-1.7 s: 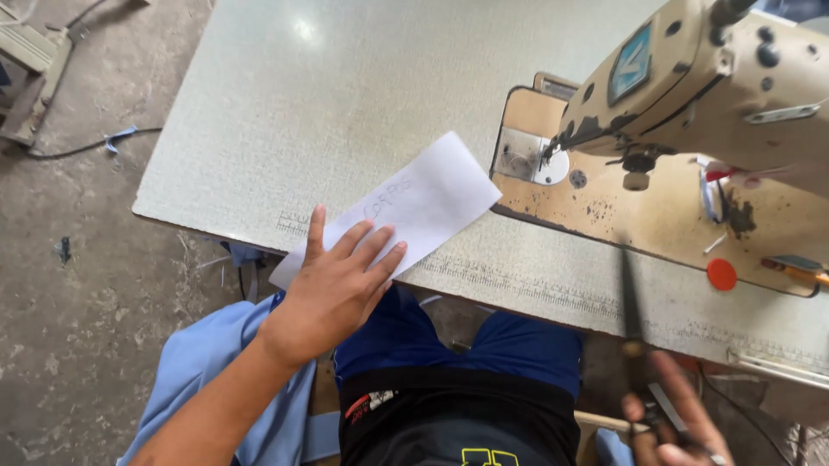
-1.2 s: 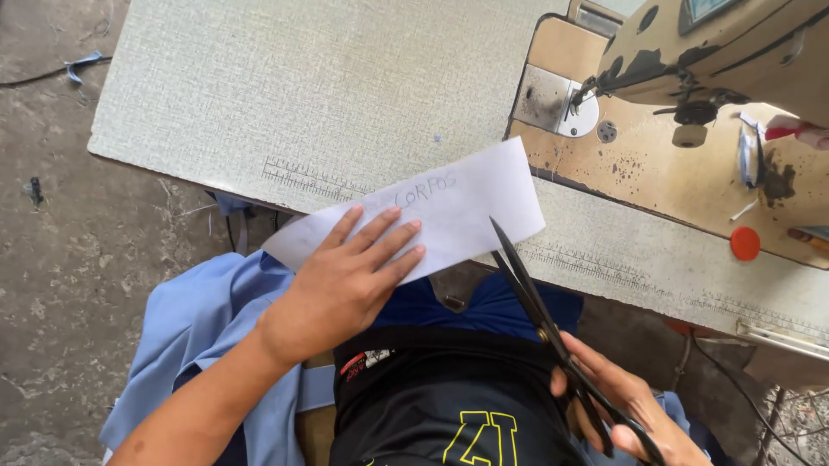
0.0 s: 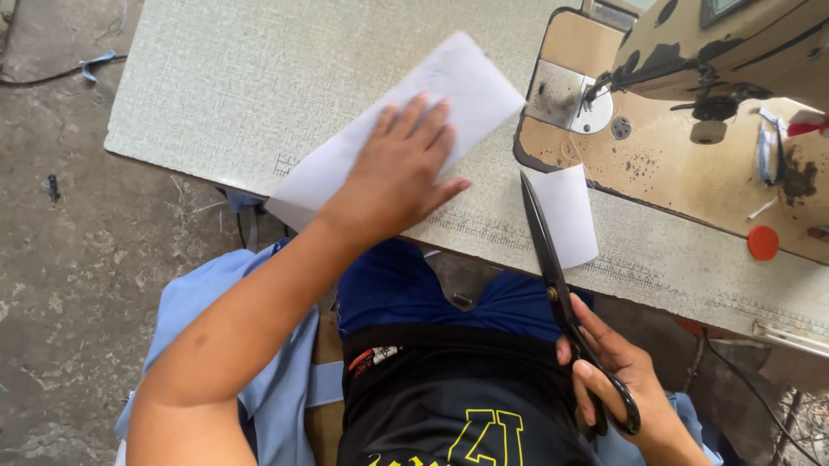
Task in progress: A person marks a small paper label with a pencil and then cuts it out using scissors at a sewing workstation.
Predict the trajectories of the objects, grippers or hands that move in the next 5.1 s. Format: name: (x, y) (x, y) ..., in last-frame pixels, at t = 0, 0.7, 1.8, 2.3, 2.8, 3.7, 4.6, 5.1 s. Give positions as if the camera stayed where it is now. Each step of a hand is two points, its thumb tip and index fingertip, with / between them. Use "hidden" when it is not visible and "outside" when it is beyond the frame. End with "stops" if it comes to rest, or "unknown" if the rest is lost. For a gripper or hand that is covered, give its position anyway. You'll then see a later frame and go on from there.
black tailor scissors: (556, 300) (564, 319) (540, 317) (591, 308) (735, 227) (726, 226) stops
white paper label marked CORPOS: (440, 71) (495, 152) (524, 202) (543, 189) (543, 189) (551, 202) (501, 186) (558, 277)
long white paper strip: (369, 149) (411, 209) (435, 251) (378, 175) (362, 212) (537, 315) (634, 326) hidden
left hand: (468, 184)/(454, 131) (407, 249)/(445, 226) (451, 286)/(465, 262) (386, 179)/(365, 136) (362, 193)/(354, 181) (522, 210)/(535, 188) (474, 187)/(472, 171) (544, 303)/(541, 241)
right hand: (579, 365)/(576, 298) (615, 390)/(578, 316) (565, 401)/(554, 321) (625, 405)/(618, 319) (703, 295)/(737, 248) (619, 322)/(594, 315) (693, 370)/(752, 378) (576, 298)/(613, 235)

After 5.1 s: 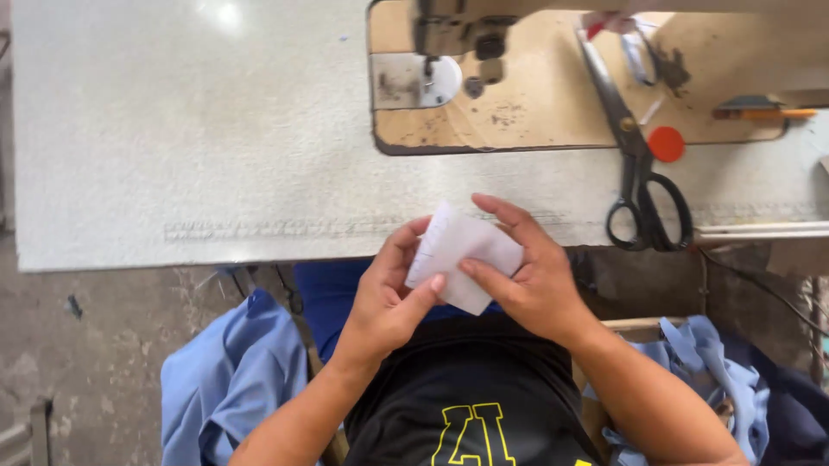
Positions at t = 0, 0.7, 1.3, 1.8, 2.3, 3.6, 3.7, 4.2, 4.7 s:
black tailor scissors: (631, 138) (639, 136) (532, 323) (454, 327) (455, 327) (461, 324) (461, 324) (481, 289) (481, 258)
white paper label marked CORPOS: (447, 249) (331, 229) (318, 225) (367, 256) (368, 266) (358, 275) (364, 278) (429, 355) (438, 359)
square white paper offcut: hidden (370, 214) (349, 193) (411, 207) (418, 221) (348, 221) (351, 218) (309, 203) (309, 203)
left hand: (441, 277)/(427, 218) (313, 248)/(318, 251) (304, 238)/(312, 241) (363, 263)/(366, 282) (363, 278)/(365, 292) (351, 287)/(352, 306) (359, 291)/(358, 311) (417, 363)/(413, 362) (431, 375)/(430, 368)
right hand: (471, 263)/(486, 192) (641, 223)/(669, 165) (566, 399)/(519, 348) (479, 407)/(445, 329) (480, 409)/(443, 327) (469, 396)/(454, 331) (471, 405)/(453, 329) (474, 364)/(467, 305) (457, 329)/(454, 278)

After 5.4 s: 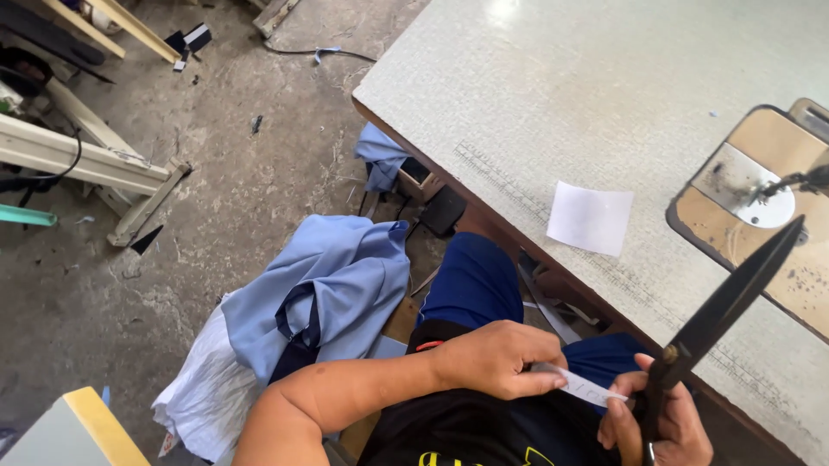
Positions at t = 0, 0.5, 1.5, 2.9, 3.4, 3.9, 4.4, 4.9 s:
black tailor scissors: (675, 356) (659, 315) (571, 368) (572, 358) hidden hidden hidden hidden
white paper label marked CORPOS: (583, 387) (594, 344) (548, 239) (560, 278) (540, 323) (527, 353) (547, 356) (564, 365)
square white paper offcut: (589, 219) (589, 219) (589, 219) (589, 219) (655, 293) (554, 365) hidden hidden
left hand: (559, 382)/(559, 378) (578, 371)/(592, 352) (547, 248)/(544, 271) (559, 289)/(549, 308) (618, 320)/(610, 311) (511, 359)/(507, 361) (492, 336)/(499, 316) (319, 295)/(316, 297)
right hand: (610, 392)/(638, 355) (591, 363)/(609, 331) (572, 458)/(561, 367) (546, 413)/(564, 361) unknown

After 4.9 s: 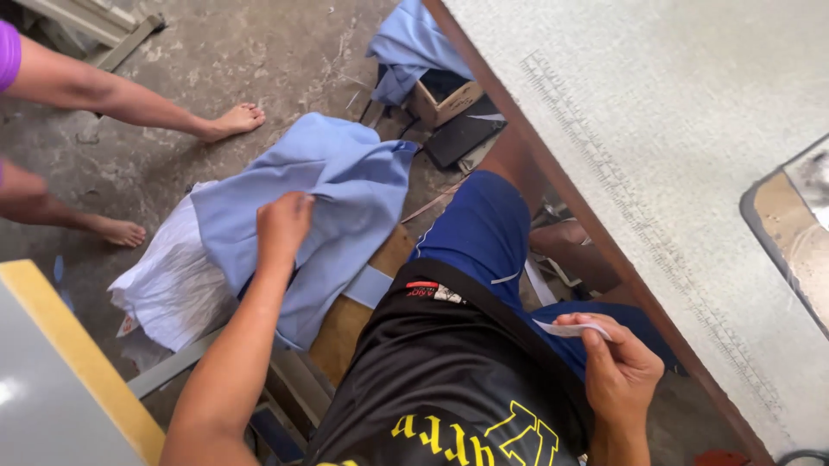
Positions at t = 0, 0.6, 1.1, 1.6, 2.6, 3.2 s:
white paper label marked CORPOS: (570, 329) (398, 315) (597, 287) outside hidden (613, 390)
light blue shirt with navy panels: (311, 207) (284, 193) (231, 165) (772, 9) outside (608, 95)
right hand: (587, 330)/(582, 328) (401, 312)/(396, 313) (411, 309)/(407, 307) outside (465, 215)/(457, 214) (617, 388)/(599, 386)

